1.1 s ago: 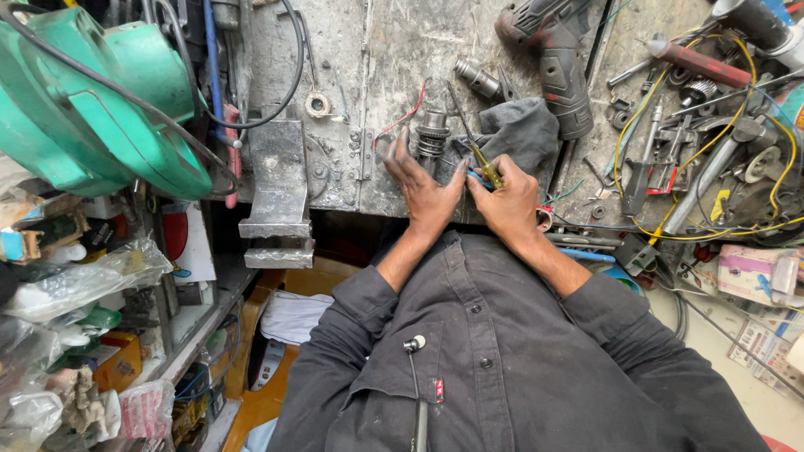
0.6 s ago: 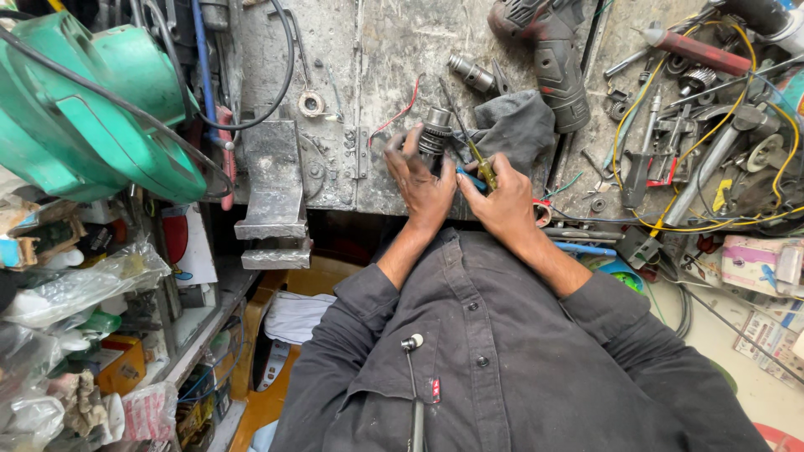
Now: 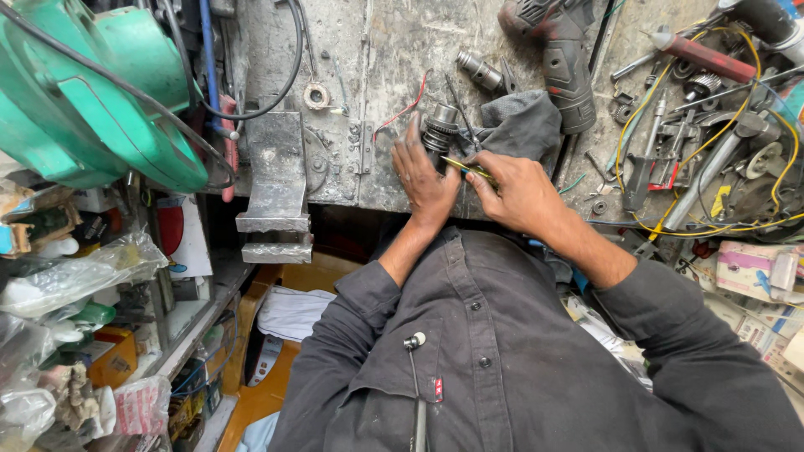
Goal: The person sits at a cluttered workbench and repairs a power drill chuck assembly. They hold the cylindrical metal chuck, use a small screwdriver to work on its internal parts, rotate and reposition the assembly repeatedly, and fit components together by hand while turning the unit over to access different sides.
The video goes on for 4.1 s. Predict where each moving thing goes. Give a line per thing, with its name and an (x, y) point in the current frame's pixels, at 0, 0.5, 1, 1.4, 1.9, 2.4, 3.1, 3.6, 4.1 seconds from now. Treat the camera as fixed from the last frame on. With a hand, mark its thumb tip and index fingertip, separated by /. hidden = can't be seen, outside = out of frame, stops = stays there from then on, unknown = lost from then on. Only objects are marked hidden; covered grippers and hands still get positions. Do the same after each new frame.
yellow-green handled screwdriver: (472, 171) (462, 156) (450, 173) (458, 156) (448, 177) (458, 161) (452, 173) (463, 162) (448, 177)
left hand: (458, 145)/(414, 100) (454, 154)/(418, 102) (455, 147)/(416, 107) (453, 158)/(419, 110) (453, 157)/(420, 119) (455, 162)/(419, 115) (457, 161)/(425, 124) stops
right hand: (468, 178)/(471, 167) (462, 164)/(467, 155) (450, 185)/(454, 176) (459, 156)/(461, 144) (449, 188)/(453, 183) (459, 167)/(462, 157) (456, 185)/(457, 175) (460, 172)/(462, 161) (451, 189)/(454, 181)

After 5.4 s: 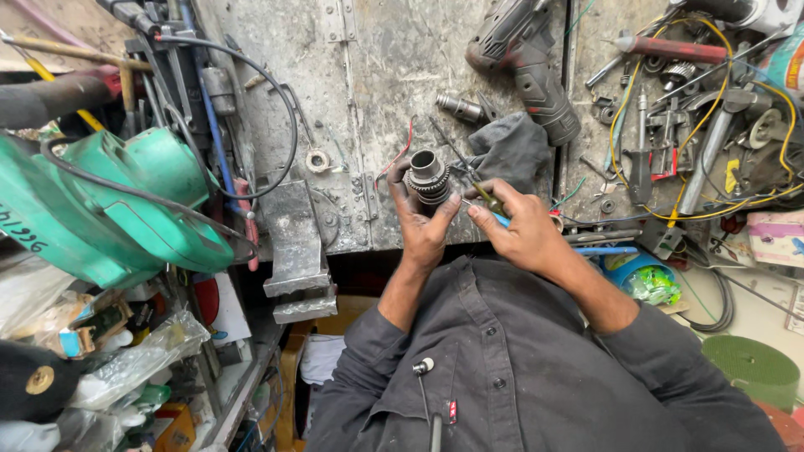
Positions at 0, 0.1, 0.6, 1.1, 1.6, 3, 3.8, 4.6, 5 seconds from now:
cylindrical metal chuck assembly with gear and spring: (428, 180) (430, 183) (424, 204) (454, 246) (504, 256) (523, 282) (442, 201) (548, 290) (569, 324)
yellow-green handled screwdriver: (487, 197) (490, 201) (479, 245) (507, 251) hidden hidden (495, 227) hidden hidden
small blue handled screwdriver: (496, 216) (499, 223) (491, 266) hidden hidden hidden (503, 250) hidden hidden
left hand: (457, 194)/(413, 155) (445, 213)/(415, 164) (371, 220)/(445, 192) (492, 285)/(456, 214) (550, 276)/(500, 222) (566, 313)/(516, 248) (397, 184)/(458, 194) (590, 331)/(554, 256) (608, 364)/(591, 286)
right hand: (471, 211)/(476, 197) (474, 218)/(477, 205) (470, 256)/(471, 225) (488, 261)/(487, 246) (511, 261)/(529, 253) (535, 253)/(548, 251) (474, 236)/(492, 236) (540, 280)/(552, 267) (569, 293)/(580, 276)

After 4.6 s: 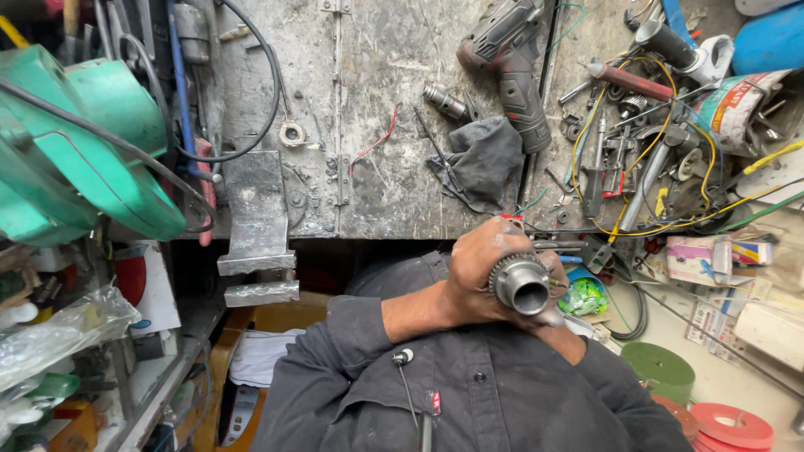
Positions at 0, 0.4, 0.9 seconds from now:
cylindrical metal chuck assembly with gear and spring: (520, 282) (540, 315) (502, 262)
left hand: (556, 324)/(529, 251) (572, 353)/(563, 279) (544, 307)/(516, 236)
right hand: (503, 278)/(513, 268) (530, 292)/(538, 277) (518, 279)/(524, 265)

